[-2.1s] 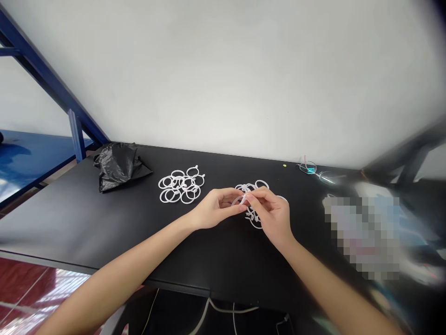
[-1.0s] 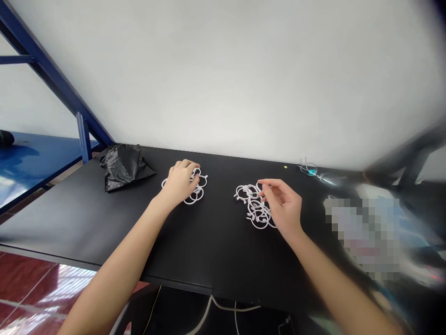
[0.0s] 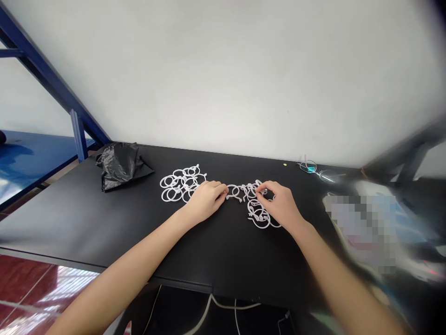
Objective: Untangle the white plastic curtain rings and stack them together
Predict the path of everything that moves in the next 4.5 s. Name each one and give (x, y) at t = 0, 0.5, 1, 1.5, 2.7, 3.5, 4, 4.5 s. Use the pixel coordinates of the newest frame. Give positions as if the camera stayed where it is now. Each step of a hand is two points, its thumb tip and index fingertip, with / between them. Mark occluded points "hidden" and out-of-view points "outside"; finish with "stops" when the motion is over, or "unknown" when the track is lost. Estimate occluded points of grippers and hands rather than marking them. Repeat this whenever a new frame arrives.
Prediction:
white plastic curtain ring: (233, 192) (240, 194) (242, 197) (247, 197) (203, 183) hidden hidden hidden
white plastic curtain ring: hidden hidden hidden hidden (241, 193) (240, 192) (239, 195) (183, 182)
left hand: (225, 192)/(227, 197) (236, 197)/(235, 198) (238, 193)/(237, 194) (240, 197)/(242, 195) (212, 184)/(213, 183) (246, 195)/(245, 188) (248, 199)/(251, 193) (194, 183)/(194, 177)
right hand: (260, 193)/(257, 195) (244, 203)/(241, 188) (246, 204)/(240, 190) (247, 204)/(246, 192) (269, 178)/(263, 180) (248, 194)/(245, 192) (249, 193)/(249, 195) (259, 185)/(254, 181)

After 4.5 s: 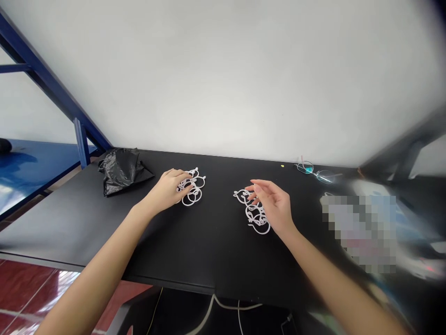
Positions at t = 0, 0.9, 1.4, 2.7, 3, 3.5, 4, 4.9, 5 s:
white plastic curtain ring: (242, 196) (245, 198) (241, 194) (203, 197) stops
white plastic curtain ring: hidden hidden hidden hidden (259, 187) (260, 188) (253, 181) (240, 196) (240, 196)
left hand: (193, 186)/(194, 180) (238, 200)/(240, 200) (237, 189)/(236, 187) (179, 181)/(175, 180) (186, 181)/(185, 180) (234, 206)/(237, 208) (238, 207)/(241, 187) (234, 200)/(244, 192) (234, 199)/(245, 196)
right hand: (255, 186)/(251, 183) (262, 180)/(260, 180) (250, 189)/(248, 187) (254, 186)/(250, 185) (265, 178)/(262, 178) (268, 191)/(260, 189) (255, 189)/(256, 192) (240, 208)/(244, 202) (240, 208)/(243, 201)

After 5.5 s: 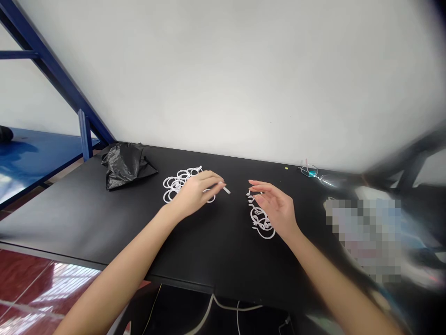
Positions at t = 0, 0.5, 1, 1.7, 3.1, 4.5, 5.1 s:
white plastic curtain ring: (224, 188) (213, 186) stops
white plastic curtain ring: (252, 195) (252, 195) (252, 195) (255, 195) (243, 202) (202, 185) hidden
white plastic curtain ring: hidden hidden hidden hidden hidden (255, 204) (245, 206)
left hand: (222, 186)/(226, 187) (206, 180)/(207, 184) (214, 190)/(212, 194) (232, 204)/(233, 206) (236, 202)/(228, 212) (207, 181)/(205, 187) (242, 209)/(236, 206)
right hand: (255, 196)/(252, 191) (255, 193)/(252, 193) (267, 185)/(266, 181) (264, 193)/(259, 194) (244, 212)/(239, 195) (258, 198)/(256, 193) (251, 200)/(248, 198)

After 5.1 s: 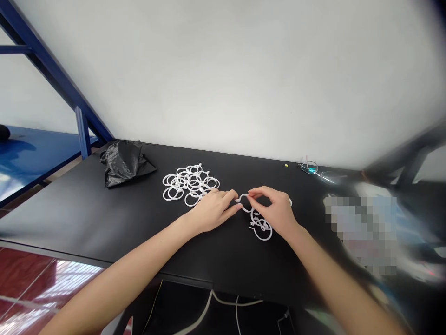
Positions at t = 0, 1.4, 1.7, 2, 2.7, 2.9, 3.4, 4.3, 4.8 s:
white plastic curtain ring: (245, 203) (244, 199) (242, 199) (222, 178) (216, 176) (216, 176) (216, 176) hidden hidden
white plastic curtain ring: (288, 201) (288, 201) (288, 201) (284, 199) (278, 195) (273, 187) (245, 206) (223, 186) (217, 180)
left hand: (242, 206)/(236, 203) (235, 198)/(226, 209) (235, 198)/(228, 210) (218, 180)/(214, 188) (217, 182)/(218, 178) (237, 199)/(239, 181) (252, 216)/(254, 196) (229, 192)/(229, 178) (217, 187)/(220, 179)
right hand: (251, 196)/(248, 195) (244, 204)/(240, 194) (244, 203)/(239, 194) (261, 182)/(260, 181) (285, 194)/(282, 191) (273, 186)/(273, 185) (238, 207)/(239, 205) (254, 194)/(253, 184) (268, 186)/(267, 177)

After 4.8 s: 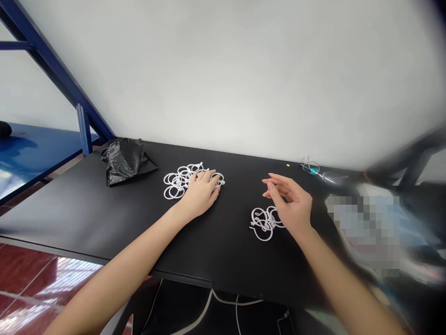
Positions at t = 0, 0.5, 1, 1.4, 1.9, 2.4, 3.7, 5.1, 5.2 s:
white plastic curtain ring: hidden (258, 217) (257, 202) (259, 193) (250, 191) (247, 191) (244, 197) (216, 175) (216, 175)
white plastic curtain ring: (263, 233) (263, 233) (250, 213) (257, 205) (252, 211) (249, 208) (249, 207) (242, 213) (240, 208)
left hand: (218, 186)/(221, 179) (220, 188)/(221, 182) (227, 190)/(231, 185) (240, 207)/(247, 198) (251, 208)/(253, 201) (246, 197)/(244, 204) (238, 199)/(232, 207) (247, 219)/(237, 214) (246, 212)/(231, 212)
right hand: (270, 185)/(269, 177) (260, 211)/(262, 207) (260, 197)/(260, 200) (261, 189)/(264, 191) (256, 190)/(254, 192) (254, 192)/(252, 188) (246, 210)/(247, 185) (247, 200)/(249, 201) (248, 200)/(246, 200)

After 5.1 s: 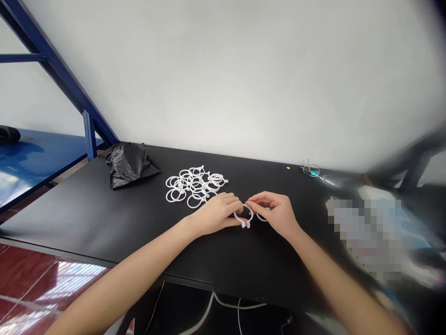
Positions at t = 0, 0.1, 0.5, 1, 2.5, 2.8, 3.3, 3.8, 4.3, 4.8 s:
white plastic curtain ring: (243, 215) (241, 210) (240, 200) (241, 208) hidden hidden hidden hidden hidden hidden
white plastic curtain ring: hidden hidden hidden hidden (249, 213) (247, 210) (241, 203) (237, 196) (211, 198) hidden
small bunch of white curtain rings: (274, 214) (274, 214) (274, 214) (274, 214) (274, 214) (274, 214) (274, 214) (274, 214) (270, 213) (244, 205)
left hand: (248, 221)/(238, 217) (247, 214)/(232, 215) (240, 206)/(239, 203) (239, 201)/(234, 210) (250, 207)/(250, 210) (253, 220)/(250, 211) (247, 209)/(244, 209) (242, 201)/(239, 193) (214, 183)/(211, 176) (245, 203)/(242, 190)
right hand: (248, 202)/(249, 203) (249, 203)/(246, 202) (248, 202)/(246, 204) (242, 210)/(238, 211) (245, 207)/(250, 205) (247, 204)/(248, 206) (251, 201)/(248, 201) (257, 195)/(255, 188) (271, 209)/(264, 206) (250, 198)/(249, 200)

